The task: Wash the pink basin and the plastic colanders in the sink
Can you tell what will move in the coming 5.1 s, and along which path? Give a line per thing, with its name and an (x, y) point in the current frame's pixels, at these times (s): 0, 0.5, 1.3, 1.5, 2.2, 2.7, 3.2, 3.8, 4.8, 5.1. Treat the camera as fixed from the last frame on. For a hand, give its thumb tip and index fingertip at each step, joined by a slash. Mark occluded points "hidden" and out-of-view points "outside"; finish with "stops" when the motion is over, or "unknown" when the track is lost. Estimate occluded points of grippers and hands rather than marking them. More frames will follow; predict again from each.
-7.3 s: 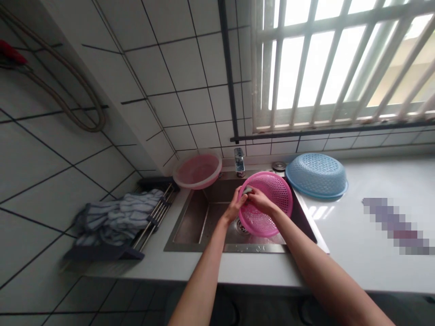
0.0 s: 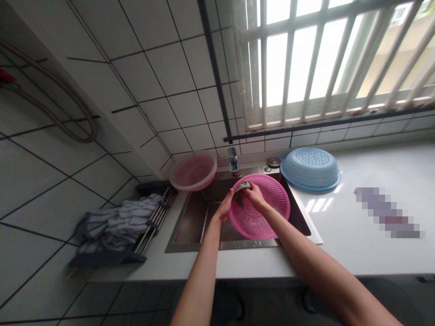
green scouring cloth: (241, 191) (241, 190) (243, 191) (238, 197) (240, 195) (240, 214) (238, 213) (236, 198) (243, 191) (236, 197)
right hand: (242, 192)/(241, 189) (242, 194)/(240, 191) (243, 191)/(243, 191) (239, 195)/(239, 194) (243, 196)/(241, 193) (240, 210)/(235, 209) (237, 211)/(236, 210) (237, 201)/(236, 199) (243, 192)/(242, 189) (238, 198)/(237, 195)

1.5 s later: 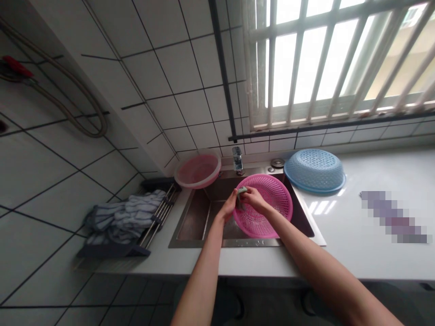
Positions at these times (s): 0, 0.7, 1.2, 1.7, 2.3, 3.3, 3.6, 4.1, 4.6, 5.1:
green scouring cloth: (241, 196) (243, 194) (242, 213) (240, 212) (239, 197) (246, 190) (239, 195) (240, 198) (239, 200) (238, 212)
right hand: (242, 194)/(242, 193) (246, 195)/(243, 192) (242, 209)/(238, 208) (239, 209)/(238, 208) (240, 199)/(238, 197) (246, 191)/(245, 188) (240, 197)/(239, 194) (241, 199)/(240, 196) (240, 203)/(237, 200) (241, 213)/(235, 211)

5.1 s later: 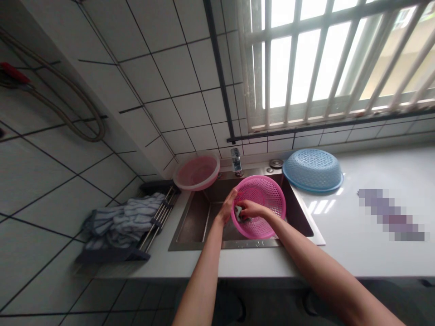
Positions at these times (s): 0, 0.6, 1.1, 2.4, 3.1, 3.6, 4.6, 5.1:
pink plastic colander: (258, 207) (256, 198) (261, 205) (260, 208) (264, 205) (265, 204) (260, 208) (260, 210)
green scouring cloth: (239, 213) (238, 203) (236, 206) (239, 203) (249, 187) (248, 189) (238, 198) (242, 200)
left hand: (236, 191)/(241, 188) (233, 193)/(233, 185) (234, 189)/(246, 195) (237, 191)/(246, 193) (238, 192)/(245, 188) (244, 199)/(244, 194) (236, 191)/(244, 194) (239, 194)/(244, 191)
right hand: (241, 214)/(235, 212) (239, 206)/(234, 202) (240, 209)/(237, 207) (241, 203)/(238, 200) (248, 186)/(248, 185) (249, 187)/(248, 186) (240, 197)/(238, 196) (243, 197)/(241, 197)

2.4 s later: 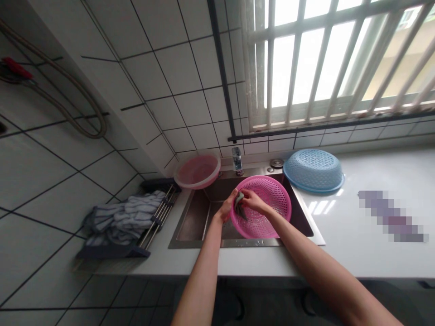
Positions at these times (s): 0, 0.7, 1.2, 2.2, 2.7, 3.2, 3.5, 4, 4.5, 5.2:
green scouring cloth: (239, 202) (249, 186) (249, 188) (239, 197) (242, 199) (239, 211) (250, 187) (250, 186) (251, 187) (239, 198)
left hand: (237, 190)/(246, 192) (238, 190)/(246, 187) (244, 198)/(244, 193) (236, 190)/(244, 193) (239, 192)/(244, 190) (238, 191)/(244, 190) (239, 191)/(246, 188) (240, 192)/(244, 189) (242, 194)/(246, 193) (235, 189)/(246, 196)
right hand: (241, 202)/(238, 199) (248, 185)/(248, 184) (249, 186)/(249, 186) (241, 196)/(239, 195) (243, 196)/(241, 196) (238, 208)/(236, 208) (251, 183)/(251, 184) (251, 183)/(251, 183) (250, 183)/(250, 185) (239, 199)/(238, 199)

